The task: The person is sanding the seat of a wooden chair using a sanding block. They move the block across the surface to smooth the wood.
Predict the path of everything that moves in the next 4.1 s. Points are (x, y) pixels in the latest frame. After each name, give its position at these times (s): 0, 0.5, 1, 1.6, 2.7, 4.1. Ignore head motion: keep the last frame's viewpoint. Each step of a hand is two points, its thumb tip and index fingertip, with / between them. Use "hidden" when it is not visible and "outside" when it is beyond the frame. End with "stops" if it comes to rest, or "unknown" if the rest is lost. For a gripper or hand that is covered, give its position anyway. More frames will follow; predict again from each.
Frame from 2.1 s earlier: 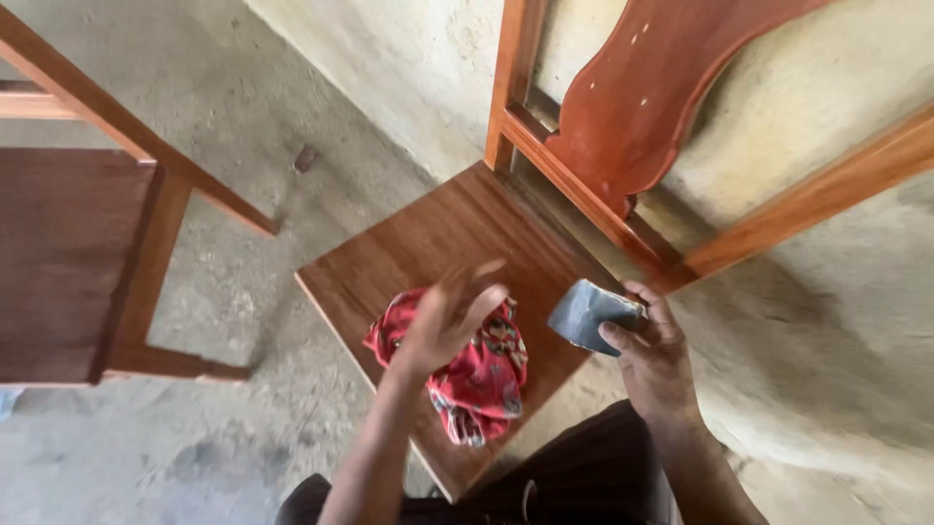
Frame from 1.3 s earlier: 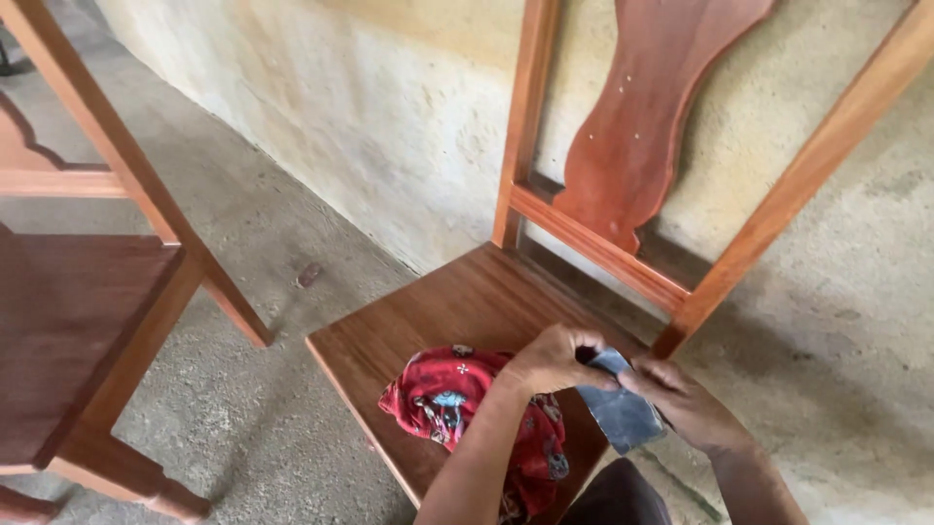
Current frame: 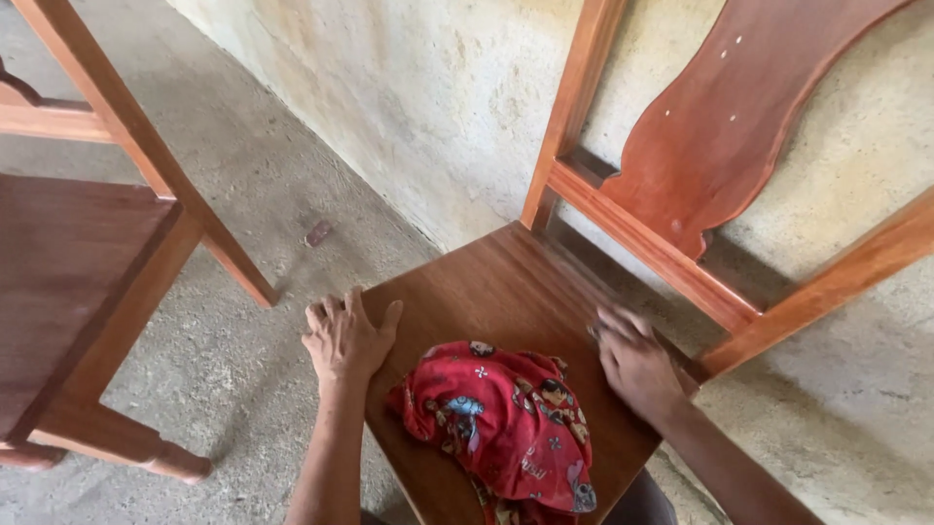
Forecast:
dark gray sanding block: (601, 335) (582, 319) (521, 240) (541, 251) (553, 272) (524, 238)
red patterned cloth: (499, 426) (504, 449) (381, 479) (234, 516) stops
left hand: (398, 302)/(352, 289) (447, 453)/(434, 397) unknown
right hand: (599, 340)/(595, 323) (582, 331)/(571, 309) (525, 252)/(519, 235) (546, 261)/(537, 248) (557, 277)/(544, 264) (529, 246)/(531, 243)

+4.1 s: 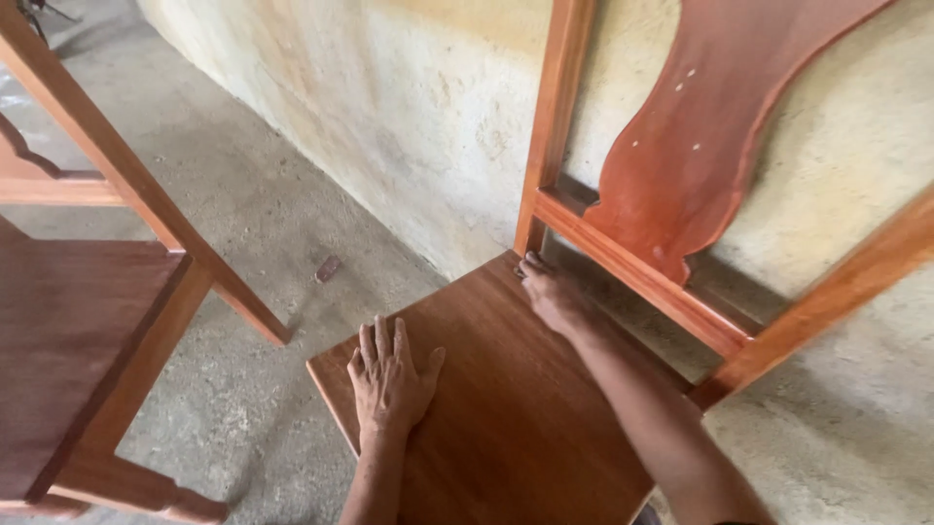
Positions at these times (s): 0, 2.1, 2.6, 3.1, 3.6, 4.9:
dark gray sanding block: (524, 271) (621, 373) (621, 373) (602, 369) (563, 312) (567, 301)
right hand: (528, 280)/(532, 275) (646, 125)/(697, 29) (610, 284)/(578, 241) (591, 396)/(584, 342) (563, 316)/(559, 310) (572, 308)/(568, 296)

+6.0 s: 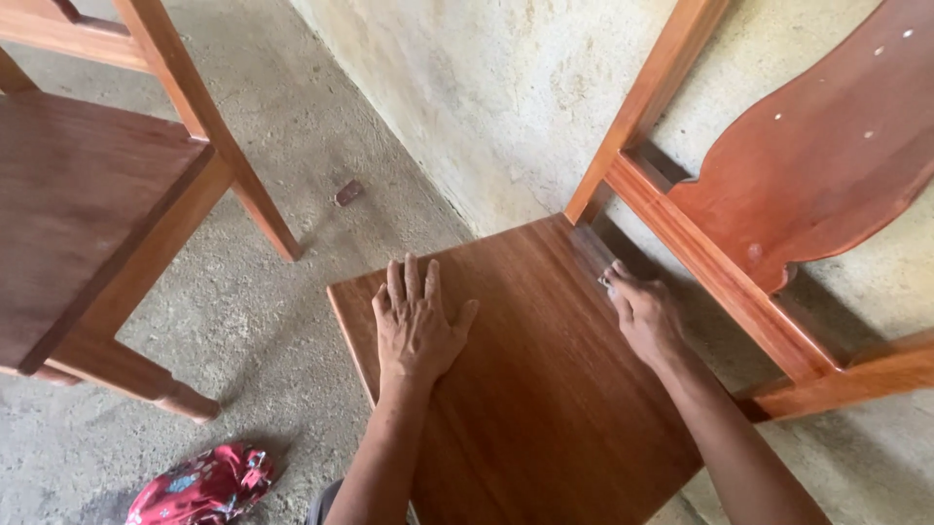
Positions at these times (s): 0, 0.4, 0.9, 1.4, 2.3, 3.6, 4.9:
dark gray sanding block: (610, 281) (611, 289) (615, 303) (615, 316) (606, 294) (636, 352) (611, 305)
left hand: (472, 300)/(426, 259) (476, 302)/(430, 259) (476, 304)/(432, 261) (474, 305)/(432, 260) (476, 312)/(440, 265) (405, 296)/(330, 272) (409, 280)/(361, 271)
right hand: (607, 287)/(605, 270) (617, 301)/(608, 281) (615, 317)/(611, 298) (617, 322)/(618, 305) (599, 306)/(600, 289) (620, 346)/(617, 328) (618, 312)/(605, 295)

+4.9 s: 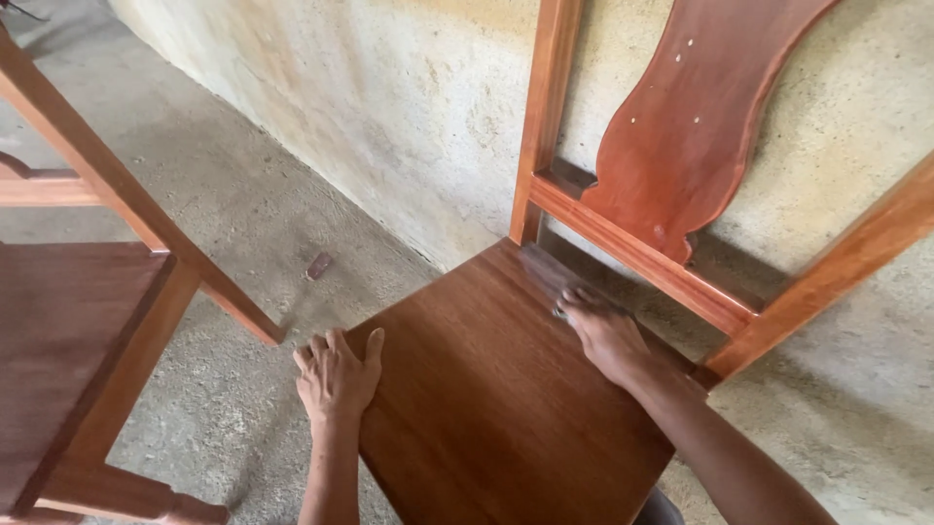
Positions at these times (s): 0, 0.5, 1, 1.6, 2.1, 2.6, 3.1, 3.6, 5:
dark gray sanding block: (568, 311) (561, 300) (605, 323) (667, 401) (664, 395) (656, 385) (666, 396) (669, 407) (648, 351)
right hand: (576, 315)/(561, 302) (568, 309)/(549, 291) (608, 343)/(602, 318) (658, 412)/(668, 387) (659, 404)/(657, 383) (660, 404)/(657, 379) (663, 405)/(661, 382) (692, 416)/(678, 389) (642, 372)/(659, 353)

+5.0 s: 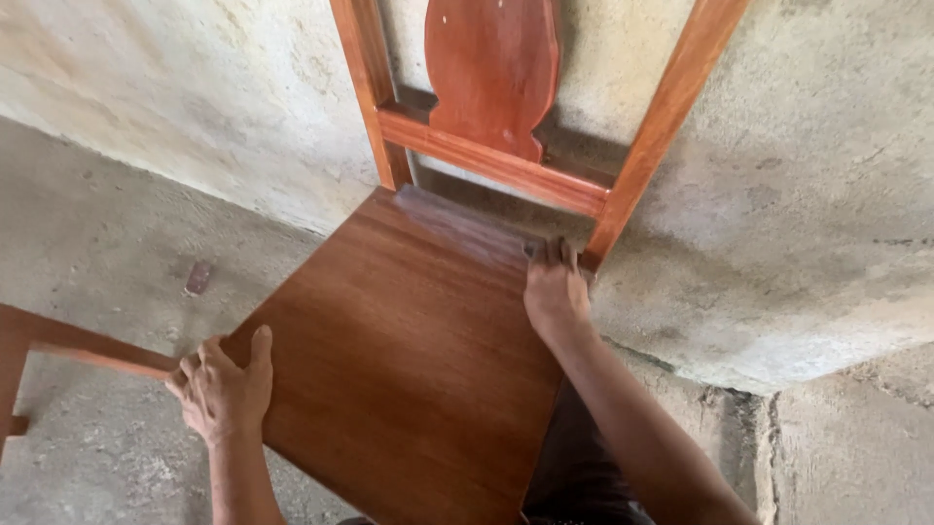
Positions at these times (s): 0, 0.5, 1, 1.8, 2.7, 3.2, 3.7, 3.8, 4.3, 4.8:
dark gray sanding block: (539, 252) (483, 213) (496, 225) (450, 205) (516, 239) (524, 244) (491, 252) (516, 276) (496, 267) (483, 272)
right hand: (538, 273)/(549, 251) (489, 227)/(485, 235) (505, 240)/(498, 226) (455, 209)/(457, 227) (527, 251)/(515, 232) (536, 263)/(533, 242) (505, 263)/(493, 250) (521, 288)/(509, 272) (511, 278)/(491, 269) (497, 284)/(479, 270)

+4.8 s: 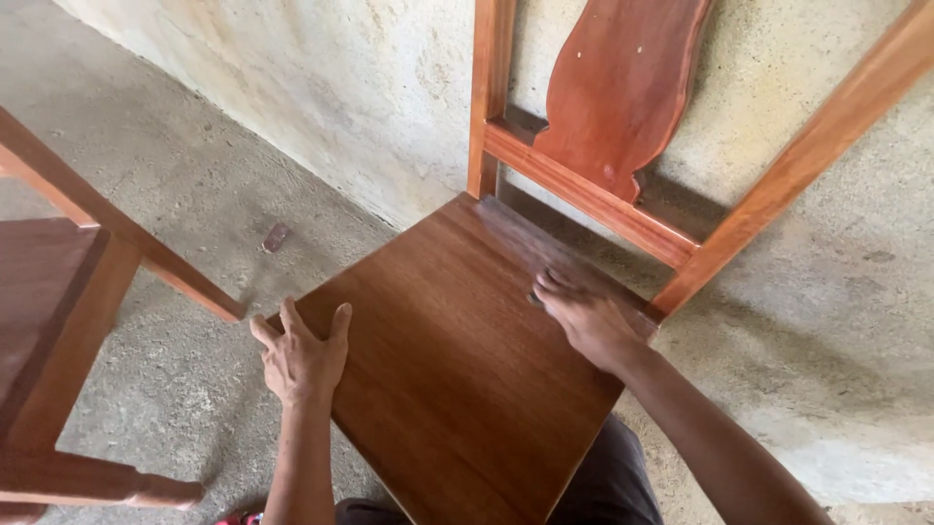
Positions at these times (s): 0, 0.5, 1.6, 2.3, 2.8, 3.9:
dark gray sanding block: (541, 295) (538, 298) (523, 281) (529, 284) (531, 290) (470, 239)
right hand: (553, 309)/(538, 292) (544, 308)/(527, 285) (537, 295)/(524, 277) (538, 294)/(523, 280) (544, 296)/(527, 280) (479, 247)/(466, 236)

